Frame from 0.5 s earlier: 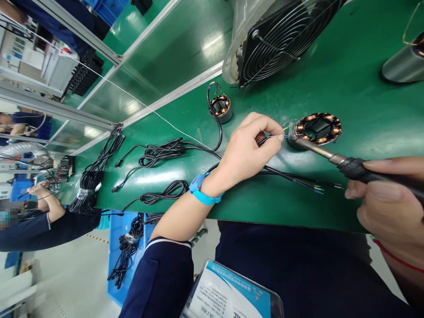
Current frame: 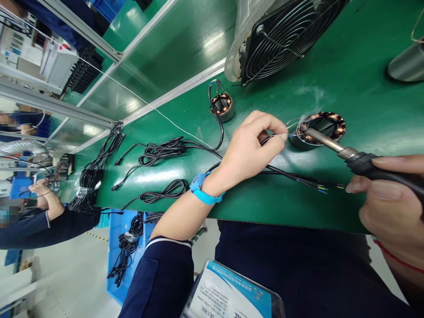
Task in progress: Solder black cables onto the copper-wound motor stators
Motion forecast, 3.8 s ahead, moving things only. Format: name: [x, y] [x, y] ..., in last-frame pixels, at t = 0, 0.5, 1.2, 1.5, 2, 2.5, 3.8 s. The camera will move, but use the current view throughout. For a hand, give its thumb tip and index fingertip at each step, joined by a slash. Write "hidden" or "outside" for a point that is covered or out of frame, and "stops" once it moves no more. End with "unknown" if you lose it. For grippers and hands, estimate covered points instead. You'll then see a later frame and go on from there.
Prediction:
soldering iron: hidden [392, 130] [342, 138] [351, 136] [352, 135] [354, 134] [422, 125]
copper-wound motor stator: [319, 131] [313, 131] [315, 138] [316, 137] [318, 137] [322, 137] [245, 125]
black cable: [264, 140] [264, 139] [267, 144] [264, 151] [264, 152] [261, 167] [214, 164]
left hand: [285, 135]/[283, 140] [285, 134]/[284, 138] [284, 129]/[276, 137] [293, 133]/[287, 136] [295, 133]/[292, 136] [301, 141]/[297, 151] [226, 163]/[227, 154]

